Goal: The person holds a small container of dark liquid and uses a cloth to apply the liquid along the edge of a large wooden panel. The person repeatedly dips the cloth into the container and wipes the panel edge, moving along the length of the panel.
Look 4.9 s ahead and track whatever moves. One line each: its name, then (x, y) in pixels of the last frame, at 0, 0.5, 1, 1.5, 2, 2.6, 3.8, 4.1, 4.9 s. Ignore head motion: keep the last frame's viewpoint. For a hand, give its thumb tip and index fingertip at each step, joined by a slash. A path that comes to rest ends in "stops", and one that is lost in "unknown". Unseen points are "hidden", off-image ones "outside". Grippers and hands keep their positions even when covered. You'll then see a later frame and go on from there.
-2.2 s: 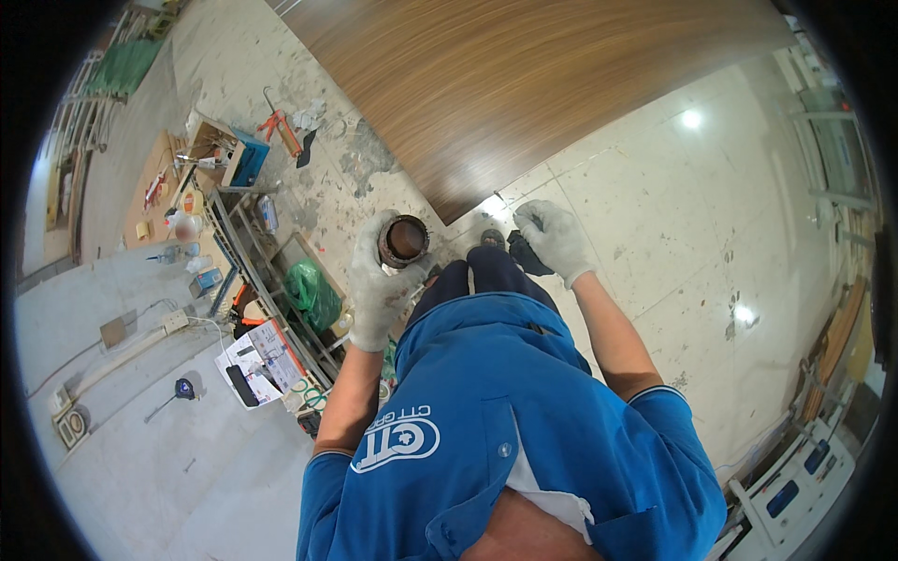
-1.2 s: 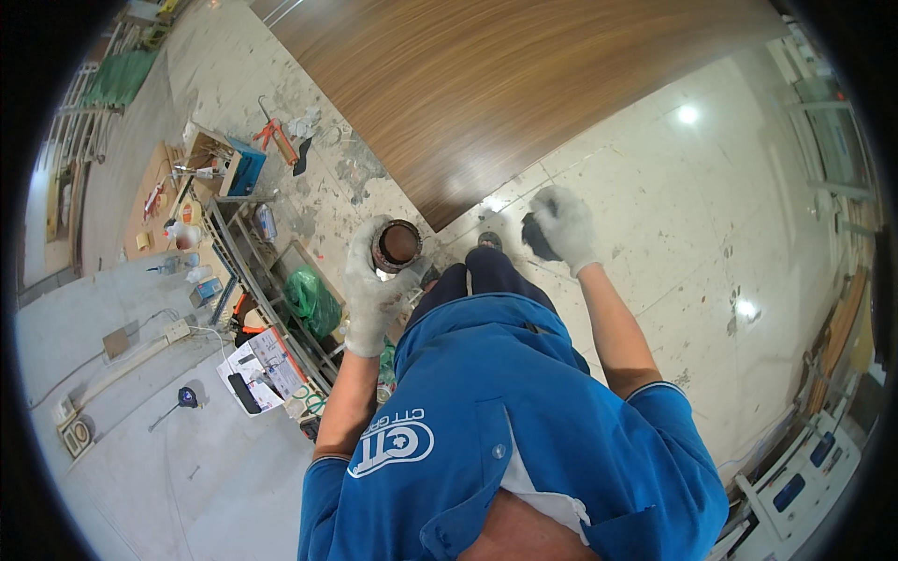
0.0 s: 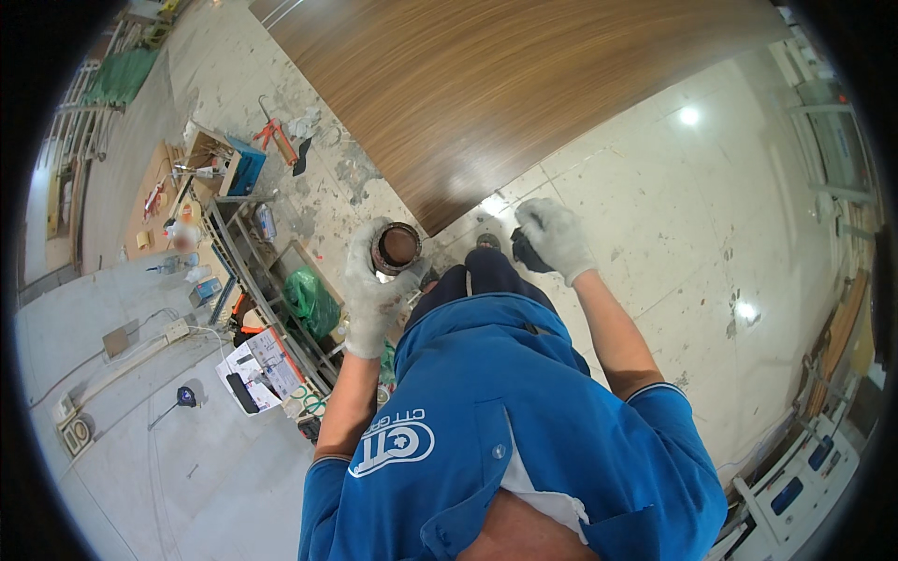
small round container of brown stain: (396, 248) (377, 255) (348, 272) (374, 265) (403, 256) (404, 253) (407, 243) (403, 243) (347, 310)
dark cloth: (528, 251) (477, 281) (479, 286) (526, 255) (538, 245) (544, 240) (555, 227) (521, 247) (596, 185)
thin white applicator stick: (507, 202) (468, 225) (456, 244) (508, 203) (519, 192) (525, 190) (546, 173) (496, 210) (597, 131)
left hand: (420, 263)/(385, 223) (403, 270)/(365, 234) (374, 287)/(340, 251) (400, 276)/(365, 242) (433, 267)/(394, 234) (430, 266)/(395, 228) (435, 259)/(400, 219) (430, 258)/(391, 219) (386, 315)/(329, 279)
right hand: (526, 214)/(527, 209) (473, 248)/(472, 245) (469, 258)/(469, 254) (524, 218)/(525, 214) (534, 207)/(536, 203) (539, 207)/(539, 204) (551, 192)/(557, 190) (517, 219)/(523, 215) (394, 305)/(386, 291)

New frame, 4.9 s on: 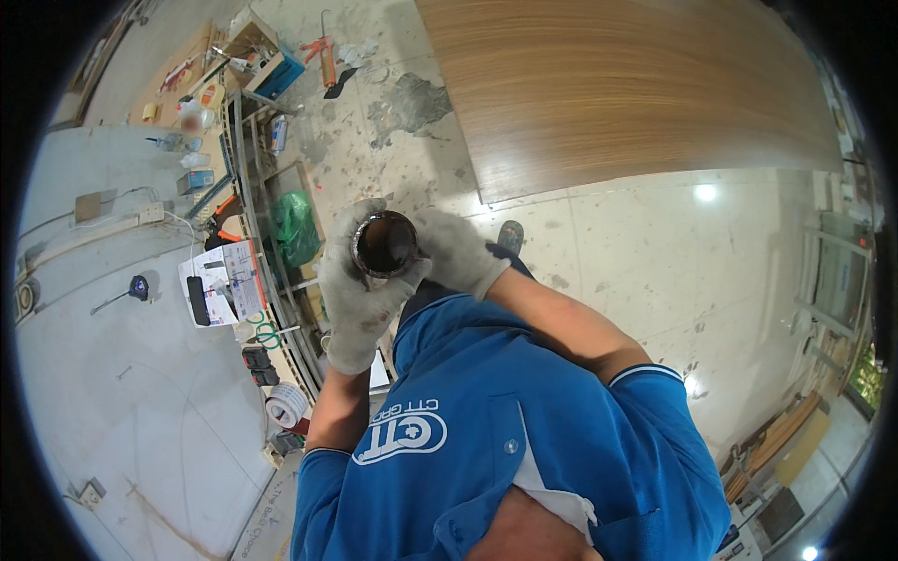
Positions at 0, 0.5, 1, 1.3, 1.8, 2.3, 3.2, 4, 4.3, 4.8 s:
small round container of brown stain: (384, 244) (396, 228) (390, 233) (389, 227) (393, 215) (397, 217) (415, 218) (431, 218) stops
dark cloth: (639, 221) (685, 208) (572, 246) (488, 274) (522, 286) (511, 264) (538, 252) (542, 250) (553, 246) (545, 246)
thin white applicator stick: (661, 177) (723, 166) (660, 189) (616, 206) (541, 236) (506, 219) (540, 204) (545, 203) (561, 198) (549, 202)
left hand: (425, 263)/(378, 204) (435, 248)/(393, 194) (426, 257)/(387, 194) (423, 250)/(384, 192) (423, 240)/(391, 183) (426, 243)/(397, 185) (441, 248)/(412, 183) (459, 245)/(427, 185) stops
right hand: (409, 257)/(407, 240) (709, 181)/(713, 184) (389, 284)/(387, 268) (481, 250)/(485, 242) (533, 257)/(531, 257) (516, 235)/(519, 235) (548, 228)/(549, 226) (559, 223)/(560, 220) (567, 221)/(568, 220) (551, 224)/(555, 222)

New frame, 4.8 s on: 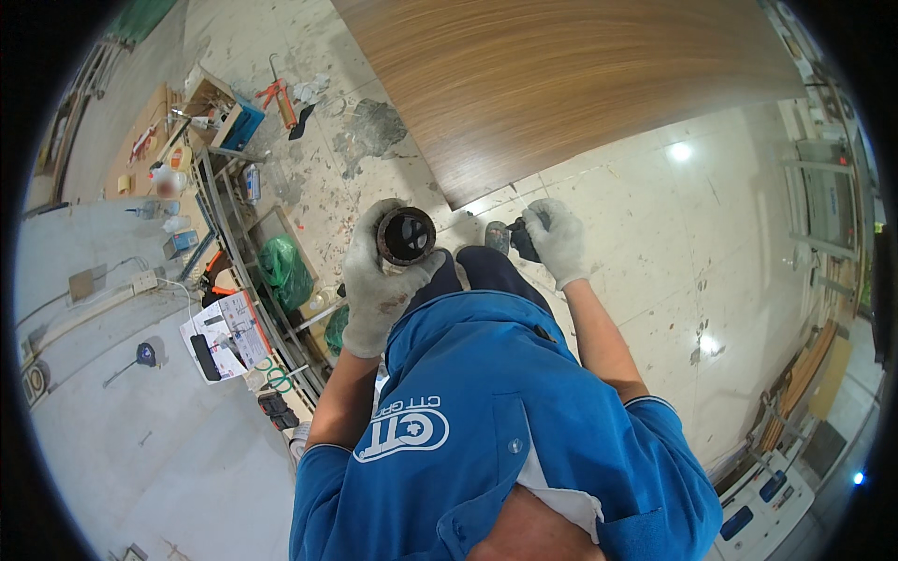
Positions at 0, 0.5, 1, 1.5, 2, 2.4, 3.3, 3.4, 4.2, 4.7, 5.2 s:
small round container of brown stain: (406, 236) (405, 232) (408, 228) (416, 224) (420, 224) (421, 225) (426, 221) (423, 221) (453, 216) (471, 209) (482, 205)
dark cloth: (523, 238) (512, 240) (537, 231) (542, 228) (542, 233) (538, 231) (531, 232) (561, 213) (567, 214) (577, 210) (585, 200)
thin white applicator stick: (518, 195) (502, 202) (538, 185) (543, 184) (539, 186) (536, 182) (526, 187) (572, 169) (566, 170) (577, 165) (591, 156)
left hand: (438, 258)/(396, 204) (434, 252)/(398, 199) (439, 250)/(404, 197) (442, 246)/(410, 191) (451, 245)/(416, 192) (454, 245)/(417, 194) (452, 246)/(423, 188) (450, 247)/(421, 190) (474, 241)/(451, 184) (495, 233)/(469, 180) (505, 231)/(477, 176)
right hand: (525, 215)/(528, 213) (516, 219)/(521, 217) (542, 203)/(548, 202) (546, 203)/(551, 202) (548, 204)/(550, 202) (545, 201)/(548, 199) (543, 200)/(545, 197) (566, 187)/(567, 188) (573, 184)/(573, 184) (581, 182)/(581, 181) (593, 171)/(592, 169)

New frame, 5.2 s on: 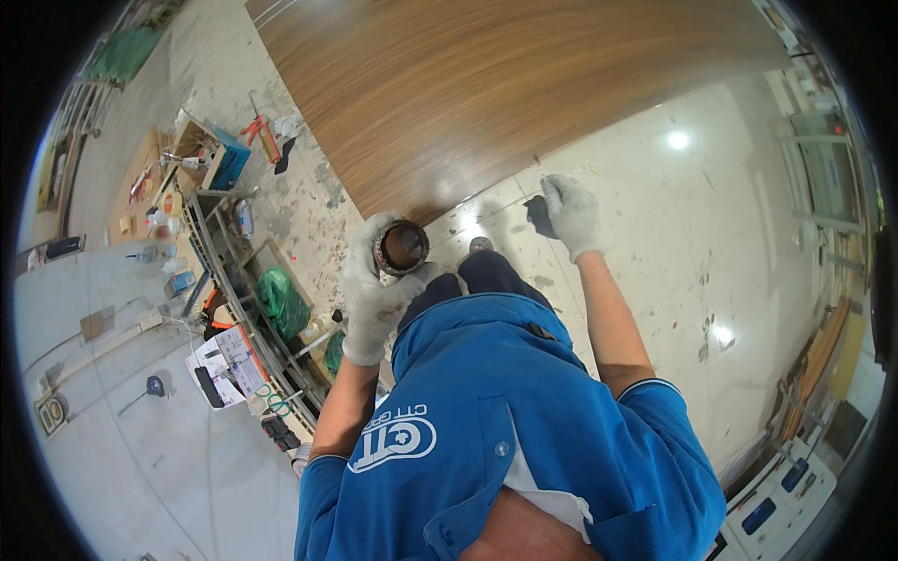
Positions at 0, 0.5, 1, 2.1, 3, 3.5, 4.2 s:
small round container of brown stain: (401, 247) (415, 245) (480, 224) (515, 241) (524, 254) (491, 253) (416, 219)
dark cloth: (539, 216) (553, 217) (548, 257) (562, 291) (553, 311) (534, 309) (564, 251)
thin white applicator stick: (540, 168) (556, 165) (509, 222) (529, 257) (531, 272) (504, 267) (552, 200)
left hand: (429, 268)/(393, 219) (441, 262)/(406, 214) (495, 244)/(475, 196) (526, 261)/(511, 214) (527, 268)/(522, 227) (496, 271)/(491, 227) (445, 237)/(409, 193)
right hand: (543, 184)/(544, 181) (556, 183)/(556, 179) (541, 229)/(545, 224) (553, 264)/(557, 261) (547, 282)/(546, 276) (528, 277)/(528, 272) (568, 217)/(567, 218)

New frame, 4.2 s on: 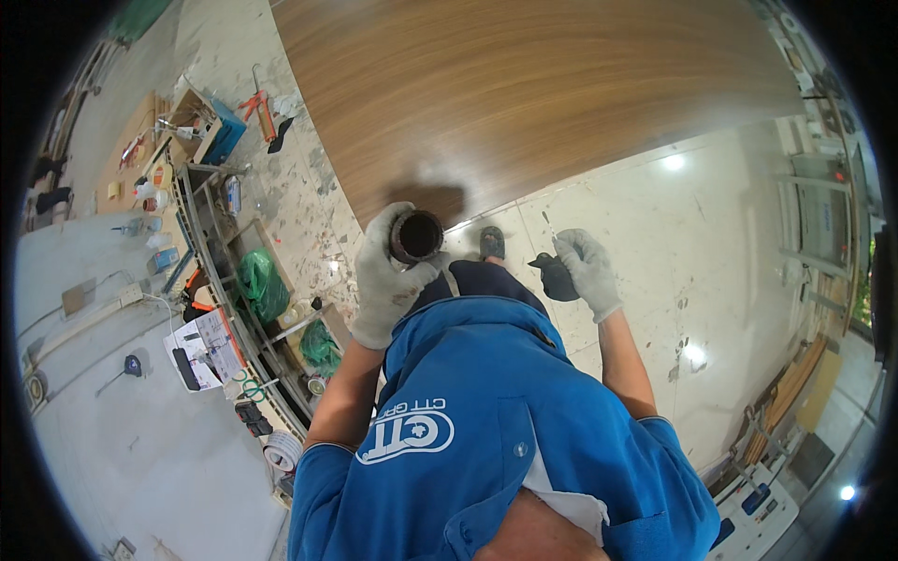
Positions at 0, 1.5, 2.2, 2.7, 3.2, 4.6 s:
small round container of brown stain: (415, 236) (389, 234) (403, 228) (394, 236) (407, 229) (454, 210)
dark cloth: (554, 276) (509, 271) (520, 259) (531, 252) (565, 235) (554, 236)
thin white applicator stick: (549, 224) (498, 222) (511, 212) (522, 207) (571, 185) (549, 190)
left hand: (443, 257)/(411, 208) (421, 251)/(382, 206) (434, 245)/(393, 200) (428, 251)/(389, 207) (442, 247)/(401, 198) (486, 231)/(444, 179)
right hand: (563, 244)/(560, 244) (507, 237)/(509, 235) (518, 228)/(520, 224) (532, 219)/(534, 215) (566, 204)/(568, 203) (562, 203)/(561, 199)

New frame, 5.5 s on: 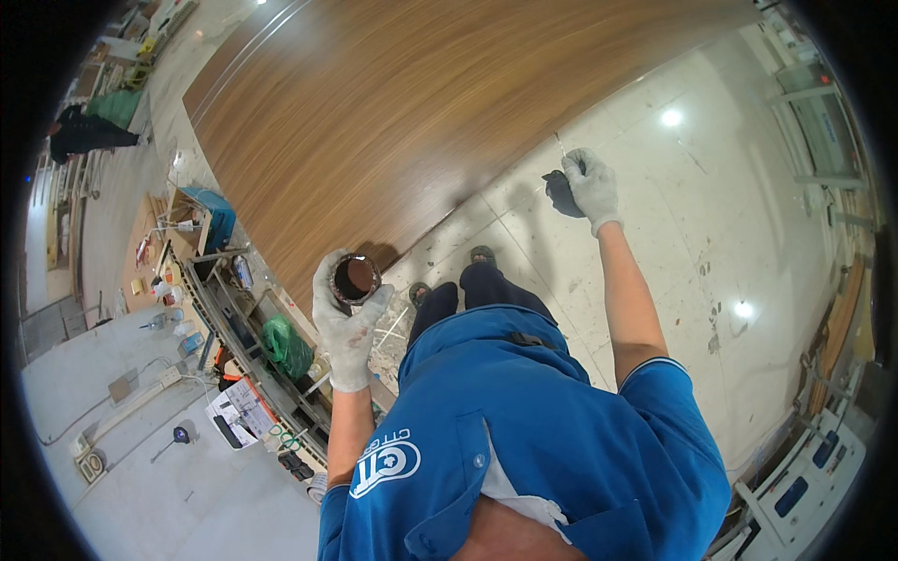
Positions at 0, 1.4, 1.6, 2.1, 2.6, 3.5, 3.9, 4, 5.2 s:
small round container of brown stain: (354, 279) (367, 273) (369, 273) (371, 275) (348, 297) (304, 378) (303, 399) (303, 402) (301, 385)
dark cloth: (563, 194) (584, 176) (598, 164) (586, 171) (504, 236) (411, 211) (339, 314) (441, 191) (436, 212)
thin white applicator stick: (560, 144) (571, 133) (593, 121) (576, 132) (485, 193) (374, 331) (330, 392) (326, 391) (331, 376)
left hand: (389, 287)/(343, 252) (403, 280)/(355, 246) (405, 282)/(357, 247) (406, 284)/(357, 251) (384, 301)/(333, 274) (332, 379)/(293, 365) (329, 400)/(287, 381) (327, 401)/(286, 386) (324, 387)/(286, 366)
right hand: (553, 164)/(557, 164) (588, 141)/(591, 141) (596, 137)/(600, 136) (588, 140)/(591, 139) (500, 208)/(503, 203) (398, 193)/(406, 190) (330, 299)/(336, 292) (425, 165)/(435, 158) (426, 185)/(436, 180)

